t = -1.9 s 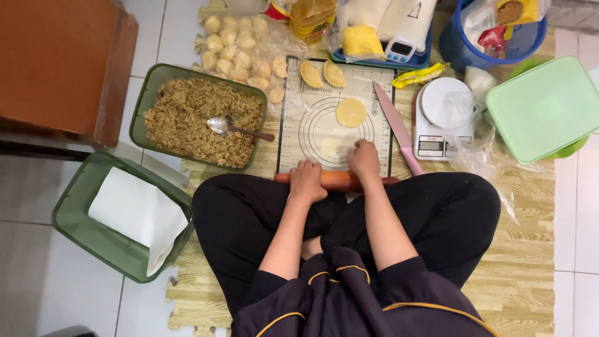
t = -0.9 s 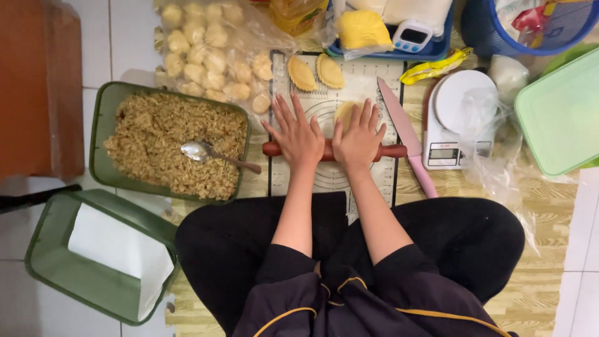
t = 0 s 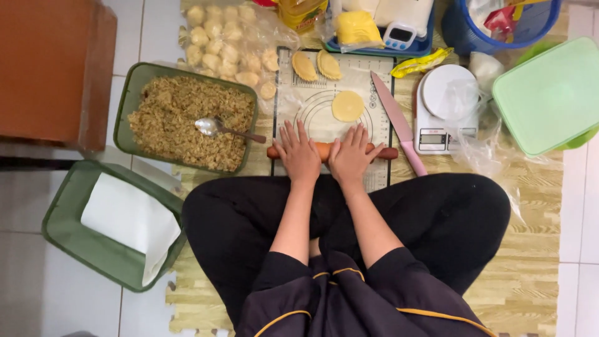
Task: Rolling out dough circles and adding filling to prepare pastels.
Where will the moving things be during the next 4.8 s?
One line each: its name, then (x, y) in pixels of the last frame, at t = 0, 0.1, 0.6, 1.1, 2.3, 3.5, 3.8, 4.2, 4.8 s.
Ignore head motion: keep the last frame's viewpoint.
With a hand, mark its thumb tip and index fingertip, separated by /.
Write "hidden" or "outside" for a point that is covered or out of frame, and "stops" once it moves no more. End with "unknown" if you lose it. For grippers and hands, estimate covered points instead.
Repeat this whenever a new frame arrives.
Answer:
wooden rolling pin: (332, 153) (332, 152) (332, 139) (332, 150) (330, 146) (331, 179) (331, 183) (329, 182) (325, 158)
thin pale dough piece: (324, 148) (324, 148) (324, 148) (324, 148) (324, 148) (324, 136) (320, 136) (312, 148) (319, 133)
left hand: (310, 139)/(298, 121) (310, 134)/(297, 114) (311, 100)/(291, 82) (310, 130)/(292, 113) (312, 108)/(294, 93) (315, 190)/(309, 166) (311, 192)/(311, 174) (310, 189)/(311, 172) (314, 172)/(308, 149)
right hand: (337, 140)/(353, 128) (336, 136)/(349, 124) (335, 99)/(350, 91) (336, 135)/(348, 123) (333, 119)/(347, 110) (326, 134)/(327, 123) (328, 133)/(330, 131) (323, 144)/(323, 141) (333, 149)/(337, 146)

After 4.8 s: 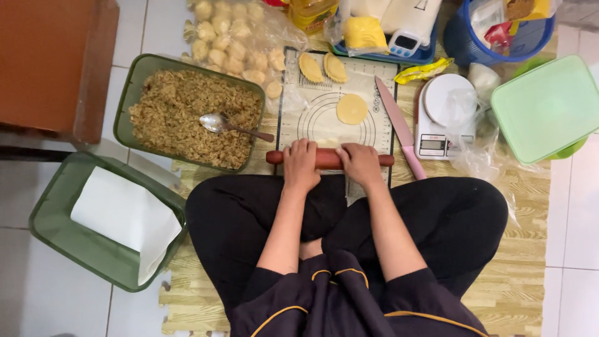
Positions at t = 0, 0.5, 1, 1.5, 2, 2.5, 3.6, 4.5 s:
wooden rolling pin: (330, 158) (331, 139) (332, 143) (332, 145) (331, 136) (332, 137) (333, 134) (330, 146)
left hand: (319, 172)/(314, 148) (322, 109)/(298, 91) (318, 118)/(299, 100) (318, 135)/(303, 121) (323, 105)/(301, 83) (322, 110)/(298, 90) (320, 98)/(299, 81) (319, 132)/(308, 118)
right hand: (339, 149)/(341, 146) (341, 109)/(346, 106) (343, 122)/(350, 111) (344, 135)/(359, 123) (337, 110)/(345, 98) (335, 119)/(351, 104) (338, 108)/(348, 96) (345, 138)/(360, 125)

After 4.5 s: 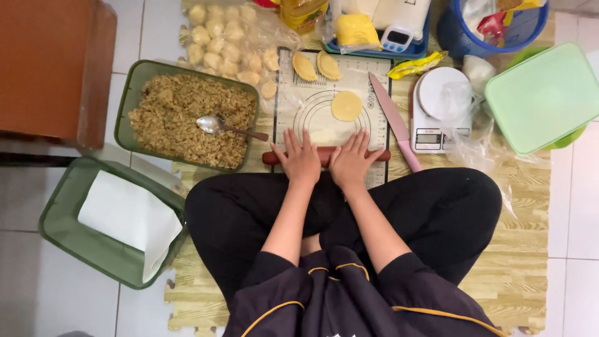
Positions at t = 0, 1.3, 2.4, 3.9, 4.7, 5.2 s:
wooden rolling pin: (326, 156) (325, 188) (325, 147) (325, 143) (326, 137) (325, 148)
thin pale dough piece: (322, 138) (315, 147) hidden (318, 122) stops
left hand: (314, 143)/(303, 130) (321, 194)/(311, 172) (322, 157)/(310, 137) (300, 126)/(285, 110) (307, 107)/(288, 90) (301, 137)/(289, 121)
right hand: (340, 148)/(355, 135) (323, 143)/(323, 141) (329, 138)/(341, 130) (330, 134)/(345, 119) (334, 119)/(348, 104) (334, 141)/(348, 126)

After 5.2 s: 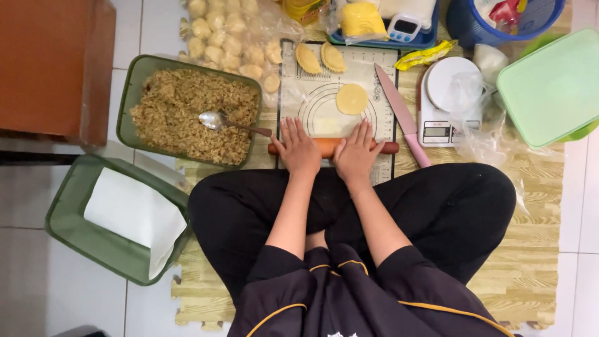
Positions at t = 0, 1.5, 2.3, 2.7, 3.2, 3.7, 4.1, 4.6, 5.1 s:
wooden rolling pin: (333, 148) (334, 138) (336, 126) (332, 96) (334, 134) (336, 147) (333, 130) (329, 97) (331, 122)
left hand: (308, 136)/(296, 119) (310, 127)/(300, 104) (315, 119)/(302, 89) (314, 86)/(305, 62) (317, 119)/(299, 97) (317, 136)/(301, 120) (319, 123)/(303, 97) (322, 79)/(306, 63) (320, 113)/(305, 92)
right hand: (343, 141)/(358, 125) (346, 133)/(360, 120) (342, 121)/(355, 107) (340, 85)/(343, 80) (339, 127)/(351, 115) (338, 140)/(356, 129) (334, 123)/(346, 111) (337, 83)/(342, 77) (336, 121)/(350, 109)

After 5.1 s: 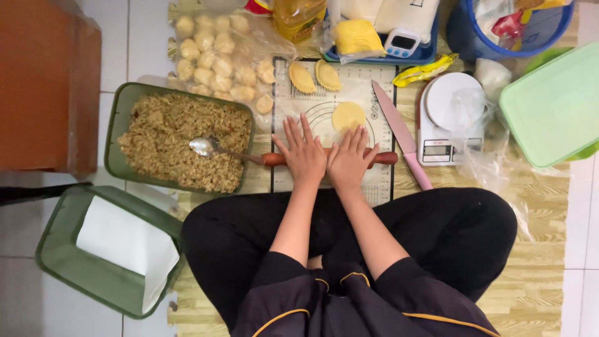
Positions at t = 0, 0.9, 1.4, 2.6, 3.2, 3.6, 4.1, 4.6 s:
wooden rolling pin: (328, 158) (324, 198) (326, 201) (326, 201) (326, 201) (326, 175) (334, 177) (341, 214)
yellow dough circle: (348, 117) (348, 117) (346, 128) (305, 157) (316, 149) (317, 140) (333, 128) (331, 129)
left hand: (318, 137)/(302, 116) (318, 178)/(310, 184) (332, 192)/(328, 192) (300, 148)/(303, 143) (316, 156)/(312, 144) (340, 163)/(331, 137) (325, 162)/(318, 169) (328, 163)/(336, 178)
right hand: (334, 144)/(349, 131) (357, 137)/(366, 122) (360, 135)/(363, 130) (346, 175)/(346, 176) (339, 172)/(339, 178) (346, 124)/(332, 133) (348, 129)/(346, 123) (346, 128)/(343, 123)

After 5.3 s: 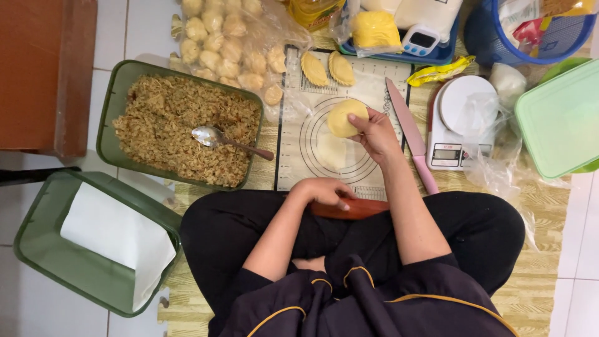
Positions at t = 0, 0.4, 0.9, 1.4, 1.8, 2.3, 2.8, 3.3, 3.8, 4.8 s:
yellow dough circle: (347, 118) (352, 113) (351, 114) (347, 113) (330, 138) (334, 137) (308, 130) (308, 129) (317, 131) (321, 138)
thin pale dough piece: (331, 151) (331, 151) (331, 151) (331, 151) (331, 151) (331, 151) (327, 155) (324, 153) (325, 129) (317, 131)
left hand: (349, 208)/(354, 200) (348, 197)/(346, 195) (343, 185)/(344, 184) (324, 133)/(325, 131) (319, 139)/(320, 129) (330, 143)/(323, 130) (303, 131)/(294, 119) (293, 127)/(293, 115) (297, 127)/(304, 117) (307, 129)/(313, 123)
right hand: (350, 117)/(351, 112) (374, 118)/(367, 106) (364, 123)/(368, 105) (353, 113)/(357, 109) (346, 118)/(343, 117) (338, 140)/(337, 130) (330, 146)/(333, 140) (334, 150)/(334, 148) (349, 120)/(351, 113) (332, 122)/(345, 120)

